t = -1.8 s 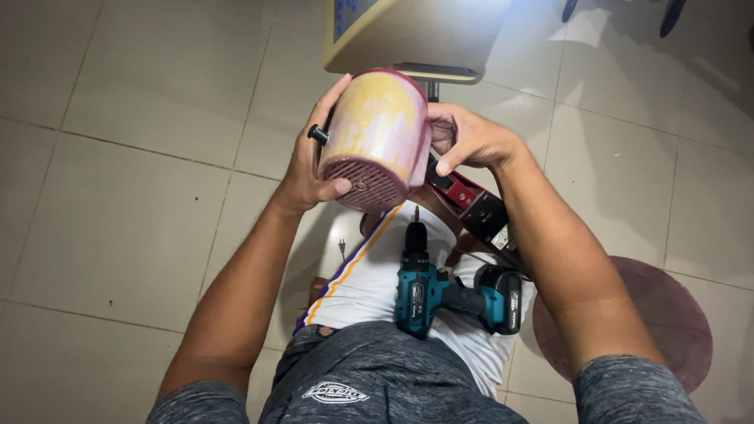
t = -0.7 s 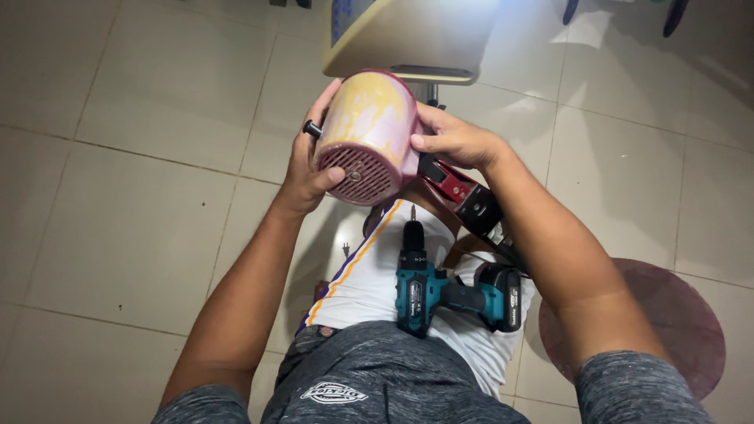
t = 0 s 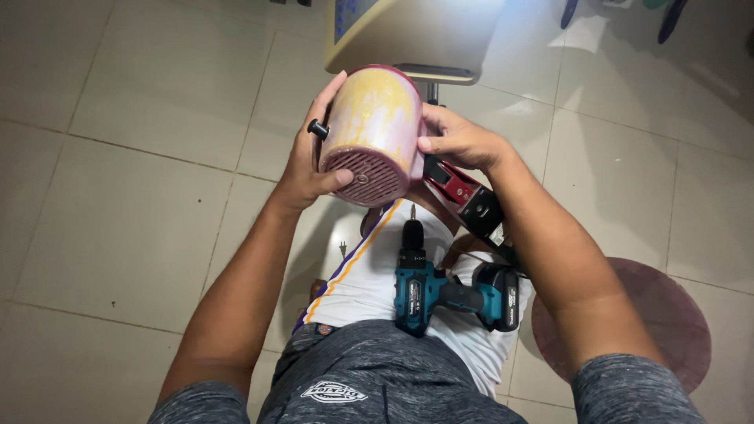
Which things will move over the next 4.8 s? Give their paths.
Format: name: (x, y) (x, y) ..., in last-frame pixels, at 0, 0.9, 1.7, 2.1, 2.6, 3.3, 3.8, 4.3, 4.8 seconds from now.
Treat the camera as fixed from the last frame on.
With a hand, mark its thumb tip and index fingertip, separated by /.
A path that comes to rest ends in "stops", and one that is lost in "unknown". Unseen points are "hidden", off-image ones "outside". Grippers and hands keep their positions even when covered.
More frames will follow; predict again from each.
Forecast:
left hand: (355, 175)/(341, 77) (356, 181)/(358, 103) (355, 173)/(357, 106) (355, 180)/(355, 94) stops
right hand: (421, 143)/(389, 114) (424, 146)/(392, 119) (429, 146)/(397, 118) (423, 153)/(391, 121) (423, 144)/(391, 118) (427, 135)/(396, 116) (423, 140)/(395, 119) (435, 98)/(401, 110) (430, 91)/(398, 104)

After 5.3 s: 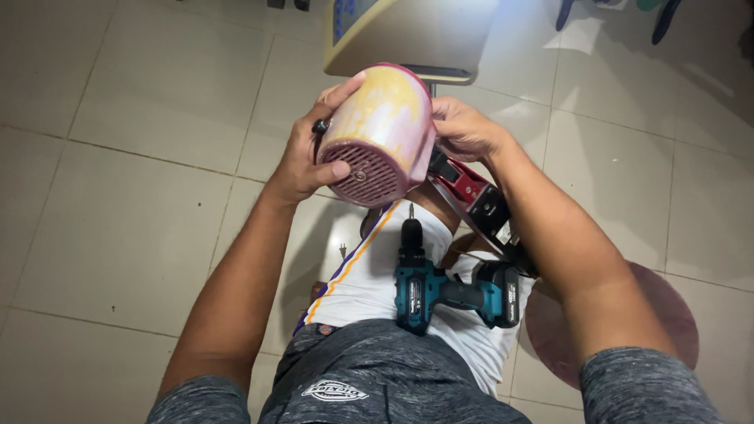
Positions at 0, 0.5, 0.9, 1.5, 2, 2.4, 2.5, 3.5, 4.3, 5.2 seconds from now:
left hand: (347, 172)/(359, 82) (349, 181)/(363, 89) (346, 182)/(361, 90) (351, 177)/(359, 85) (351, 176)/(359, 82) (357, 179)/(360, 85) (362, 181)/(359, 78) (361, 182)/(315, 138) (368, 189)/(365, 180) (366, 190)/(367, 180)

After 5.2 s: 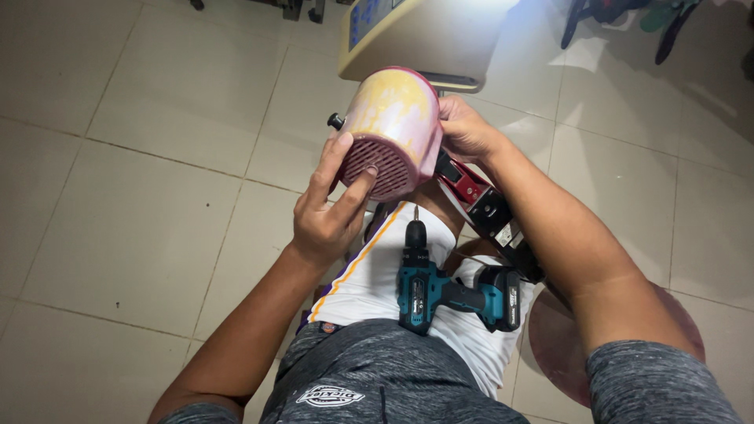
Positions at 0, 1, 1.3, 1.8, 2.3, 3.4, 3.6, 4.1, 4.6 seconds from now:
left hand: (371, 182)/(372, 170) (359, 193)/(374, 175) (359, 188)/(372, 171) (353, 192)/(371, 174) (350, 189)/(372, 172) (371, 170)/(345, 151) (375, 168)/(325, 125) (376, 179)/(349, 83) (355, 172)/(356, 75)

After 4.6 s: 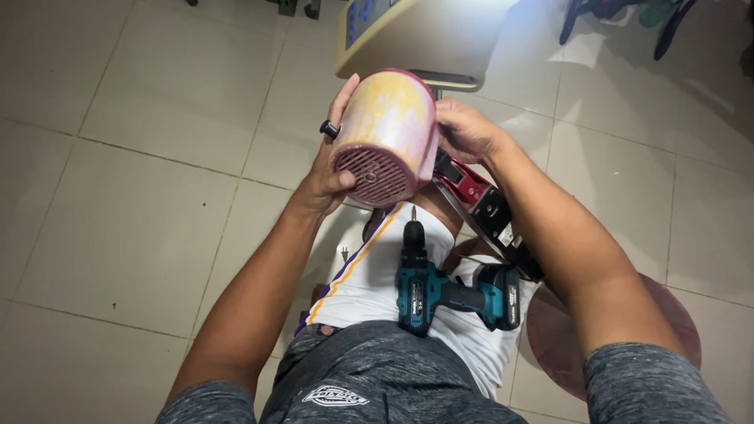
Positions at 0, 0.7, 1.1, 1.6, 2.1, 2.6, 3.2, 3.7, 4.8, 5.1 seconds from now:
teal and black cordless drill: (436, 289) (436, 289) (436, 289) (436, 289) (436, 289) (436, 289) (436, 289) (436, 289) (434, 345) (425, 342)
left hand: (356, 178)/(355, 77) (355, 180)/(353, 76) (352, 171)/(351, 79) (352, 168)/(353, 80) (342, 176)/(354, 75) (341, 169)/(361, 72) (342, 162)/(368, 74) (338, 162)/(366, 79) stops
right hand: (427, 112)/(411, 119) (424, 127)/(410, 120) (422, 124)/(408, 117) (424, 129)/(408, 121) (421, 131)/(405, 123) (419, 128)/(402, 123) (425, 119)/(407, 116) (455, 127)/(444, 109) (424, 363)/(420, 313) (416, 341)/(420, 300)

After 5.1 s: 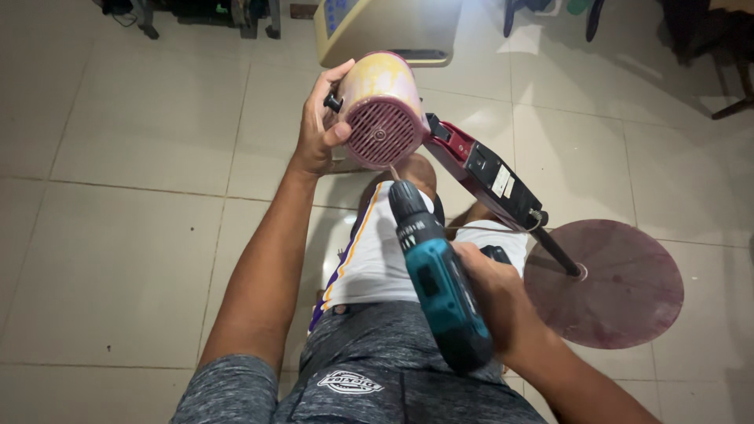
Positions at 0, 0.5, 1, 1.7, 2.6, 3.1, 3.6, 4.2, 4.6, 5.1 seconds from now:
teal and black cordless drill: (448, 283) (415, 258) (414, 256) (412, 252) (466, 277) (491, 160) (482, 149) stops
right hand: (438, 288)/(437, 248) (409, 277)/(416, 231) (410, 279)/(417, 231) (418, 272)/(418, 234) (450, 273)/(462, 240) (466, 176)/(497, 145) (467, 160)/(493, 131) (460, 168)/(492, 137) (465, 162)/(492, 136) (467, 155)/(493, 140)

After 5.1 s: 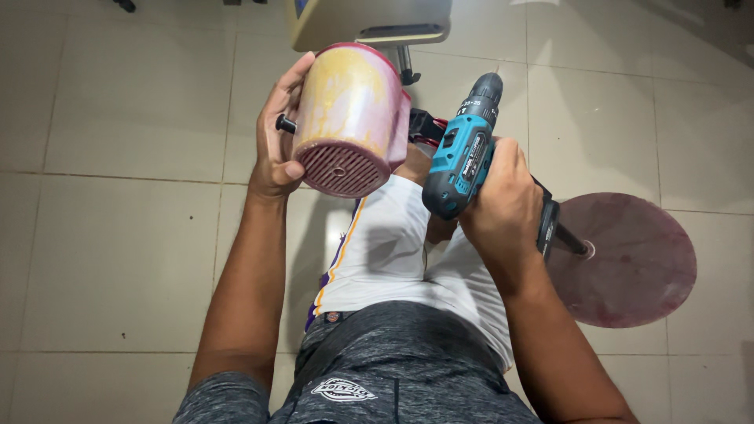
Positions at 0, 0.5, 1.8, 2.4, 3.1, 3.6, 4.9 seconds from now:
teal and black cordless drill: (469, 165) (470, 161) (433, 326) (380, 322) (367, 324) (366, 321) (408, 362)
right hand: (455, 167)/(487, 148) (449, 173)/(486, 149) (426, 295)/(433, 267) (373, 324)/(381, 283) (367, 332)/(383, 303) (365, 330)/(387, 307) (400, 373)/(399, 311)

